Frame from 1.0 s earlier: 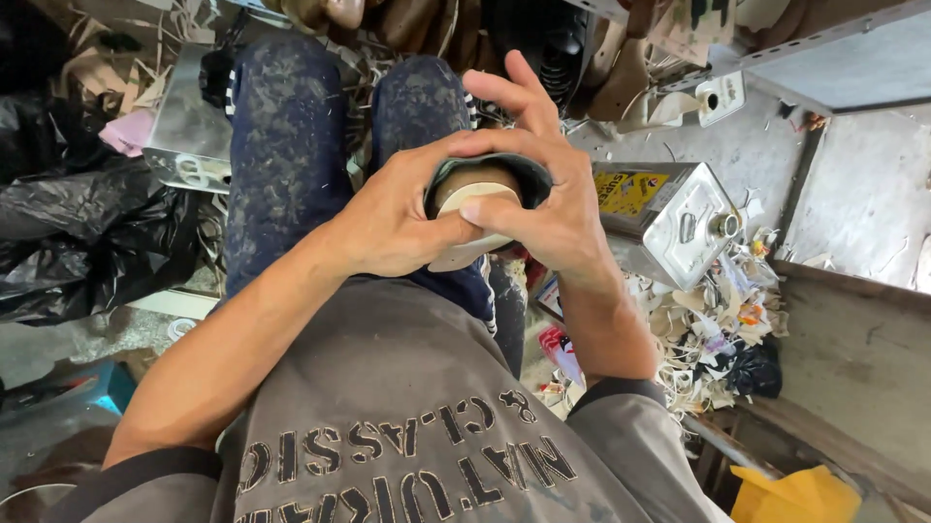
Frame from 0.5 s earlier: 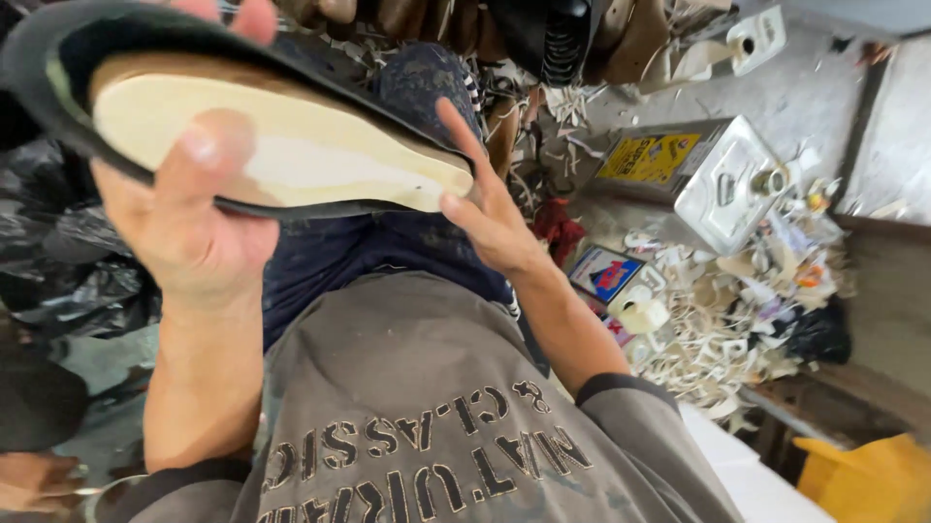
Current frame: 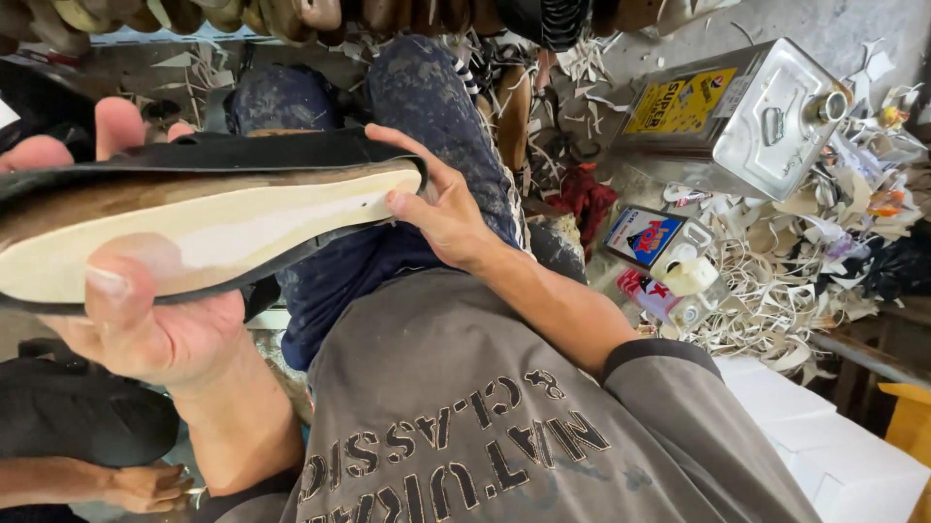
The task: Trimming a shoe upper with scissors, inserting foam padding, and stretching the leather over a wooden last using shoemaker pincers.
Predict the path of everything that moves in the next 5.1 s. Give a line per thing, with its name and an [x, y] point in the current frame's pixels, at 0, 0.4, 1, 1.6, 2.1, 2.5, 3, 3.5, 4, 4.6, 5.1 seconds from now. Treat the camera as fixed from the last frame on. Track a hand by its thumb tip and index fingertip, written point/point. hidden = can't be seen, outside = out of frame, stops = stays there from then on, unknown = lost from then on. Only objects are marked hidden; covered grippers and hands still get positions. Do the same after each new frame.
black leather shoe upper on wooden last: [196, 218] [163, 156] [147, 131] [167, 170] [108, 110] [221, 160] [303, 205] [320, 215] [162, 190] [162, 198] [38, 114]
metal shoemaker pincers with black handles: hidden hidden hidden hidden outside [434, 193] [444, 278] [475, 286] [327, 205] [372, 230] [225, 148]
left hand: [114, 253]/[29, 177] [56, 156]/[63, 89] [75, 121]/[75, 43] [87, 169]/[88, 126] [95, 106]/[18, 38] [256, 170]/[201, 108] [372, 224]/[336, 187] [380, 239]/[345, 192] [198, 200]/[148, 136] [209, 223]/[146, 157] [107, 143]/outside
right hand: [390, 195]/[377, 125] [297, 167]/[292, 125] outside outside outside [438, 226]/[427, 238] [445, 325]/[429, 276] [484, 326]/[477, 321] [337, 258]/[334, 247] [352, 263]/[380, 258] [226, 188]/[235, 173]

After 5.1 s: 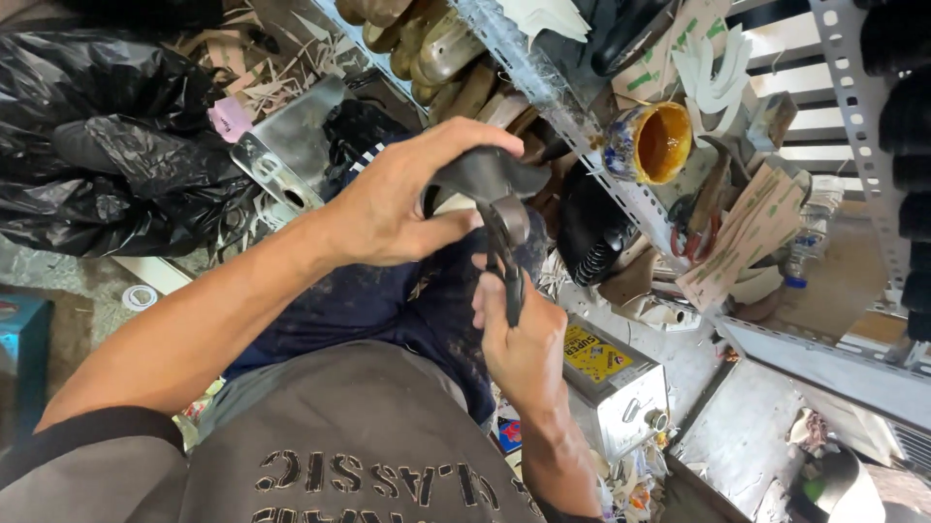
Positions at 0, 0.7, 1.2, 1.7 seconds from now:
black leather shoe upper on wooden last: [477, 177] [489, 253] [485, 273] [478, 304]
metal shoemaker pincers with black handles: [503, 254] [496, 321] [500, 337] [473, 378]
left hand: [481, 215]/[513, 153] [507, 296]/[529, 221] [508, 293]/[523, 254] [507, 346]/[519, 289]
right hand: [491, 280]/[477, 260] [487, 340]/[472, 358] [486, 360]/[468, 351] [469, 415]/[479, 377]

